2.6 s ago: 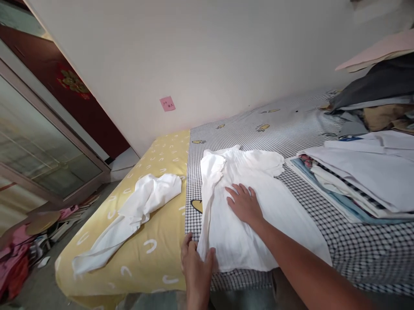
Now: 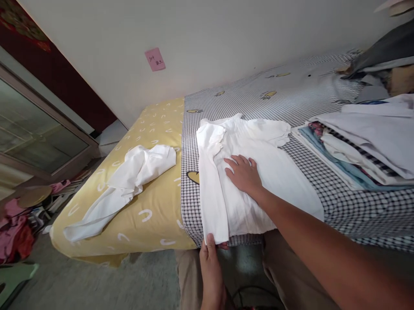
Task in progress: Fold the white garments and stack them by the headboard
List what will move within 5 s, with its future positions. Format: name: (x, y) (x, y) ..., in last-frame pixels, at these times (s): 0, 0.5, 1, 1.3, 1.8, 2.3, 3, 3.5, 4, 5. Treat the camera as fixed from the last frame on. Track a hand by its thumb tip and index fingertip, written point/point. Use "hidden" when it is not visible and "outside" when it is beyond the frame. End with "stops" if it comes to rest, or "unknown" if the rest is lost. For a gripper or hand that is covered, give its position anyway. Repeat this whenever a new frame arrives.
white short-sleeved blouse with ties: (252, 172) (255, 171) (255, 171) (255, 171) (255, 171) (255, 171) (255, 171) (255, 171) (243, 167) (243, 174)

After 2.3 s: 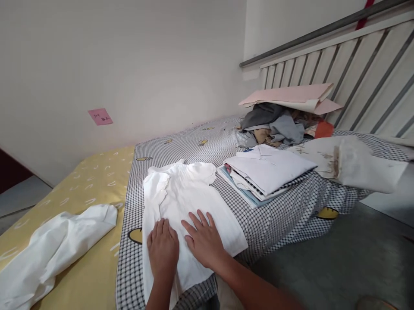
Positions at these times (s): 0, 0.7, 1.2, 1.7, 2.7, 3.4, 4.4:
right hand: (185, 236)/(182, 221) (223, 224)/(215, 224) (214, 185)/(215, 186) (197, 169)/(196, 167) (224, 222)/(225, 219) (201, 263)/(192, 260) (182, 212)/(176, 205)

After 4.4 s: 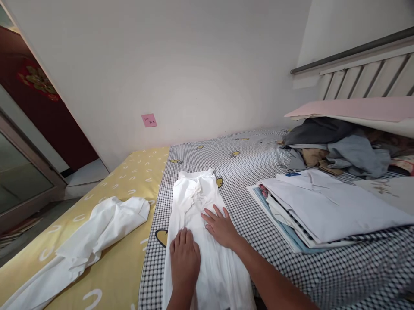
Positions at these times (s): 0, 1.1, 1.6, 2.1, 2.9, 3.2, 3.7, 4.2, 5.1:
left hand: (189, 241)/(191, 231) (190, 241)/(191, 231) (191, 241)/(192, 232) (191, 242)/(193, 232) (192, 245)/(192, 233) (193, 248)/(192, 234) (173, 302)/(188, 287) (160, 295)/(177, 273) (164, 290)/(177, 270)
right hand: (207, 224)/(201, 215) (264, 256)/(255, 239) (250, 253)/(242, 234) (240, 254)/(229, 241) (247, 274)/(238, 253) (249, 274)/(238, 253) (259, 276)/(247, 259) (263, 277)/(239, 256) (240, 265)/(227, 253)

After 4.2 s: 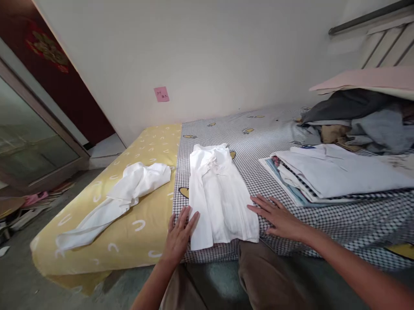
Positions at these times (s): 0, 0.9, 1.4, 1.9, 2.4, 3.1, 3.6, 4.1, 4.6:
white short-sleeved blouse with ties: (219, 195) (219, 195) (220, 208) (231, 227) (221, 207) stops
left hand: (184, 227)/(196, 214) (184, 227)/(194, 215) (189, 238)/(195, 234) unknown
right hand: (264, 222)/(246, 207) (245, 214)/(236, 205) (256, 224)/(251, 225) (269, 218)/(264, 225) (239, 185)/(238, 185) (244, 184)/(245, 178) (247, 185)/(248, 178) (217, 194)/(214, 185) (217, 195)/(216, 186)

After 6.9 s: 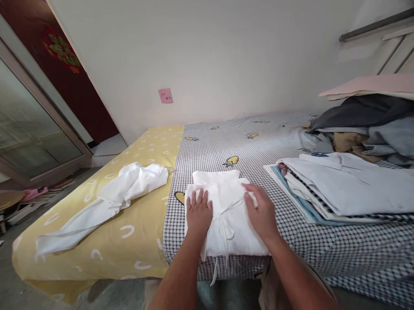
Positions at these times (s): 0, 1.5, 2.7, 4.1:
left hand: (210, 202)/(207, 191) (178, 225)/(180, 230) (212, 225)/(214, 215) unknown
right hand: (247, 194)/(241, 186) (228, 204)/(219, 202) (218, 218)/(214, 206) (222, 218)/(218, 211)

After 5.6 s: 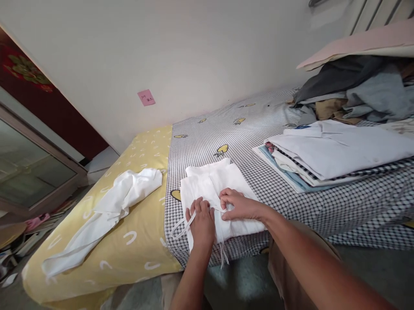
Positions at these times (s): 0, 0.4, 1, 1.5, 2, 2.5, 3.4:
left hand: (208, 209)/(209, 206) (208, 209)/(207, 204) (208, 212)/(206, 198) (208, 212)/(207, 197) (210, 210)/(208, 198) (202, 207)/(205, 198) (142, 198)/(136, 204)
right hand: (224, 219)/(224, 212) (222, 194)/(214, 190) (220, 206)/(214, 197) (219, 223)/(225, 217) (230, 180)/(231, 196) (217, 198)/(213, 187) (217, 192)/(214, 183)

